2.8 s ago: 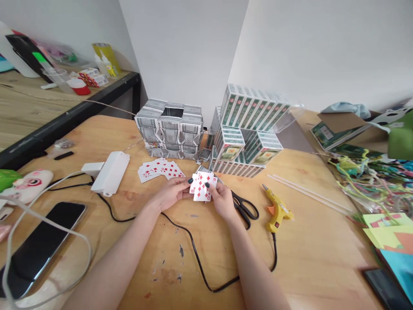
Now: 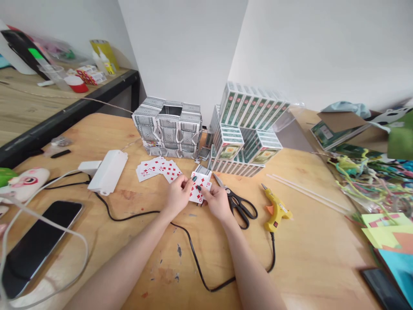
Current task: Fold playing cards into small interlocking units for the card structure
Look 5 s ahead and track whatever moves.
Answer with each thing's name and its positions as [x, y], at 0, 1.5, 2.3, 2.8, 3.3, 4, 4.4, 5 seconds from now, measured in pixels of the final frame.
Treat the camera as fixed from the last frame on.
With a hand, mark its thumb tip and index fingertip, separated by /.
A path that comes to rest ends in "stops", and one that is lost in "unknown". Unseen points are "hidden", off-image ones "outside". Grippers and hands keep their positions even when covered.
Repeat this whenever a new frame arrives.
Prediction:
pair of red diamond playing cards: [199, 188] [203, 183] [200, 188] [198, 189] [200, 187] [201, 184] [200, 182] [207, 185]
left hand: [193, 181]/[188, 189] [197, 184]/[189, 194] [194, 183]/[188, 195] [191, 181]/[186, 192] [192, 182]/[186, 193] [192, 183]/[188, 192] [192, 183]/[190, 191] [200, 193]/[207, 191]
right hand: [200, 187]/[199, 195] [207, 183]/[206, 192] [202, 187]/[204, 197] [201, 188]/[203, 198] [203, 186]/[205, 197] [205, 184]/[202, 189] [207, 184]/[204, 182] [212, 187]/[212, 181]

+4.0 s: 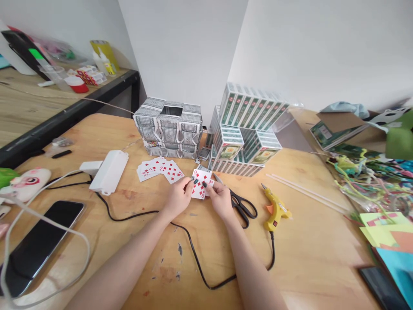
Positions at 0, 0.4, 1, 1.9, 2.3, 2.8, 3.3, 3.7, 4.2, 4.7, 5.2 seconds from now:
left hand: [193, 182]/[188, 191] [192, 182]/[191, 191] [200, 193]/[207, 191] [201, 194]/[206, 188] [200, 192]/[202, 194] [196, 188]/[194, 198] [204, 194]/[202, 202] [197, 187]/[192, 197] [198, 187]/[195, 197] [202, 190]/[198, 199] [199, 189]/[193, 198]
right hand: [205, 184]/[202, 188] [207, 184]/[204, 182] [212, 186]/[212, 181] [215, 183]/[211, 178] [212, 184]/[212, 176] [210, 185]/[205, 180] [213, 187]/[211, 181] [212, 185]/[206, 180] [212, 185]/[210, 181] [212, 186]/[211, 186] [212, 187]/[210, 188]

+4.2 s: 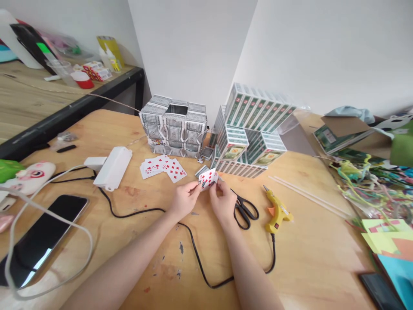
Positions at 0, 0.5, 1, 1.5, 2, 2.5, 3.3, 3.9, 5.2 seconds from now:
pair of red diamond playing cards: [207, 178] [208, 181] [207, 180] [205, 179] [205, 183] [198, 186] [193, 189] [193, 187] [203, 185]
left hand: [201, 187]/[198, 196] [205, 190]/[201, 199] [202, 189]/[196, 197] [202, 183]/[201, 186] [201, 187]/[204, 187] [208, 190]/[206, 184] [203, 186]/[202, 186] [201, 181]/[201, 178] [195, 181]/[198, 170]
right hand: [214, 185]/[213, 181] [215, 185]/[214, 186] [214, 186]/[213, 188] [221, 179]/[211, 176] [210, 183]/[203, 183] [200, 190]/[193, 195] [195, 192]/[195, 200] [199, 190]/[195, 187] [210, 186]/[211, 173]

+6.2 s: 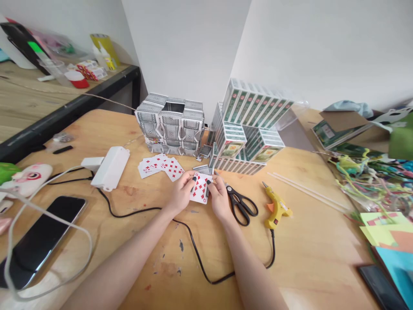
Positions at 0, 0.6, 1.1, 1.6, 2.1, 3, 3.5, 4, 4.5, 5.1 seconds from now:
left hand: [196, 182]/[198, 177] [195, 182]/[198, 180] [194, 181]/[197, 182] [194, 179]/[197, 175] [197, 180]/[197, 183] [197, 184]/[200, 187] [195, 176]/[198, 177] [199, 186]/[203, 183] [198, 184]/[196, 188] [200, 187]/[204, 184]
right hand: [209, 184]/[208, 182] [209, 185]/[206, 182] [211, 184]/[205, 181] [204, 183]/[203, 188] [199, 185]/[198, 188] [199, 188]/[199, 197] [201, 184]/[197, 184] [210, 185]/[205, 182] [208, 188]/[202, 181] [211, 186]/[206, 183]

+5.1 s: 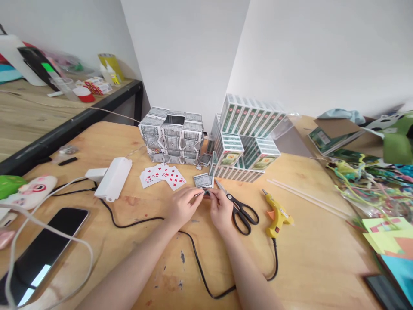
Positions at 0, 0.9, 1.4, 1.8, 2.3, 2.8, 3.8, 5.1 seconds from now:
pair of red diamond playing cards: [207, 194] [208, 194] [206, 194] [208, 194] [206, 192] [205, 193] [207, 192] [199, 188]
left hand: [201, 196]/[204, 193] [203, 195]/[205, 192] [199, 196]/[206, 191] [201, 198]/[207, 190] [202, 194]/[203, 193] [198, 198]/[207, 189] [199, 194]/[202, 190] [197, 188]/[195, 180]

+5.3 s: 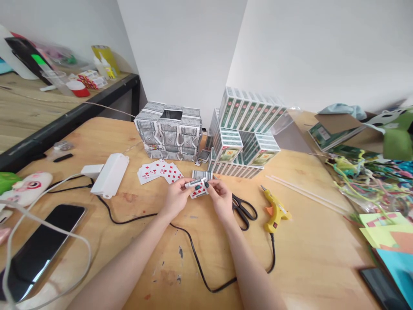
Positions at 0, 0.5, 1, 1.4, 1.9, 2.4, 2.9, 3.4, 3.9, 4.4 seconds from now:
pair of red diamond playing cards: [198, 188] [199, 180] [198, 188] [197, 192] [195, 194] [193, 197] [191, 202] [195, 194] stops
left hand: [196, 186]/[196, 182] [193, 181]/[193, 176] [191, 183]/[196, 178] [190, 187]/[196, 184] [191, 187]/[196, 186] [187, 189]/[192, 190] [188, 185]/[194, 194] [195, 184]/[196, 183] [198, 186]/[198, 188] [197, 186]/[197, 189]
right hand: [208, 186]/[208, 185] [210, 184]/[210, 187] [204, 186]/[204, 184] [204, 189]/[204, 189] [203, 191]/[202, 189] [202, 193]/[201, 190] [197, 195]/[194, 200] [200, 188]/[195, 190] [197, 191]/[195, 198] [197, 192]/[193, 201]

